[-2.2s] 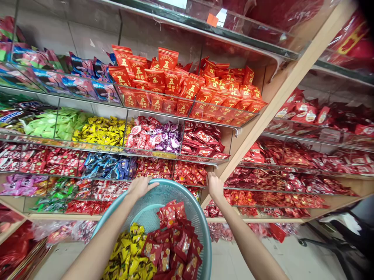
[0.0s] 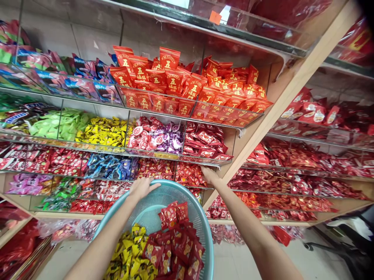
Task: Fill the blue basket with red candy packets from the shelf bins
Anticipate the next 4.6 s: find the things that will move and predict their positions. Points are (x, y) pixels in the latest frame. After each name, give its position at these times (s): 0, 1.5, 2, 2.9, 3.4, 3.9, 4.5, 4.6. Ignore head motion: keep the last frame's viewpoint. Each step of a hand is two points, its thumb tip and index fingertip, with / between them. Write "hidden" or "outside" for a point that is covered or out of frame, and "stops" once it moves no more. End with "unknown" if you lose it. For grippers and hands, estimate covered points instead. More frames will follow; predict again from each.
small red candy packet: hidden hidden hidden hidden (203, 175) (187, 208) stops
right hand: (205, 175)/(199, 164) (174, 212)/(176, 203) (175, 215)/(177, 209) (208, 181)/(200, 170) (206, 180)/(202, 167) (188, 214)/(192, 198) (197, 187)/(200, 182) (200, 179)/(202, 174)

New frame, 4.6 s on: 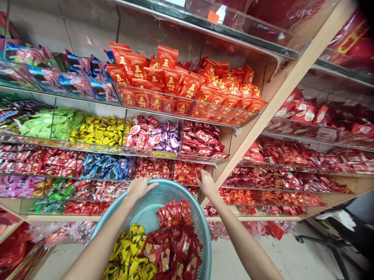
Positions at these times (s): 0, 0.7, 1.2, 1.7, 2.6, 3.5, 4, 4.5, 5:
small red candy packet: hidden (199, 174) (187, 207) (188, 208) hidden hidden hidden hidden hidden
small red candy packet: hidden hidden hidden hidden (203, 178) (194, 198) (189, 213) (187, 210) hidden
right hand: (197, 178)/(200, 172) (196, 174)/(201, 168) (187, 209)/(191, 202) (188, 211)/(192, 204) (202, 181)/(205, 179) (200, 197)/(198, 202) (198, 215)/(196, 211) (187, 215)/(190, 207) (195, 201)/(196, 197)

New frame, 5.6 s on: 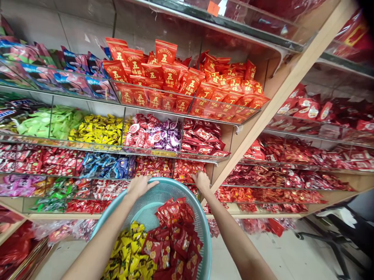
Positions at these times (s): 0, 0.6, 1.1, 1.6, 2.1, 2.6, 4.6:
small red candy packet: hidden (204, 176) (189, 194) (177, 205) (175, 208) (176, 207) hidden
right hand: (193, 174)/(196, 177) (204, 174)/(204, 177) (196, 187)/(194, 191) (177, 201)/(177, 205) (173, 208)/(174, 210) (174, 208)/(175, 210) (190, 182)/(192, 176)

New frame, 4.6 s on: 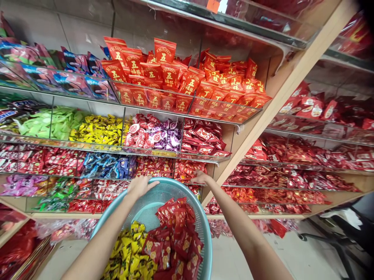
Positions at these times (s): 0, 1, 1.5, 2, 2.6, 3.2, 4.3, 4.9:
handful of red candy packets: hidden hidden (197, 179) (201, 183) (193, 209) (196, 212) (193, 207) (193, 208)
right hand: (190, 182)/(193, 176) (186, 178)/(191, 176) (193, 179)/(198, 177) (199, 187)/(201, 182) (198, 222)/(193, 208) (201, 229)/(193, 211) (193, 213)/(195, 206) (191, 214)/(196, 207)

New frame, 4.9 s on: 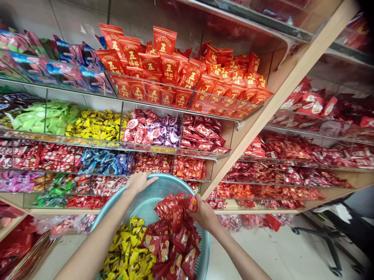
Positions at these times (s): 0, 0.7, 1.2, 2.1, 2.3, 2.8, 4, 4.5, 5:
handful of red candy packets: (191, 204) (184, 204) (192, 188) (195, 200) (195, 197) (186, 193) (182, 193) (179, 191) (190, 193)
right hand: (189, 209)/(194, 203) (181, 207)/(186, 200) (185, 189)/(192, 187) (195, 207)/(195, 198) (196, 202)/(196, 193) (184, 197)/(187, 189) (180, 202)/(181, 191) (172, 198)/(178, 187) (183, 195)/(192, 190)

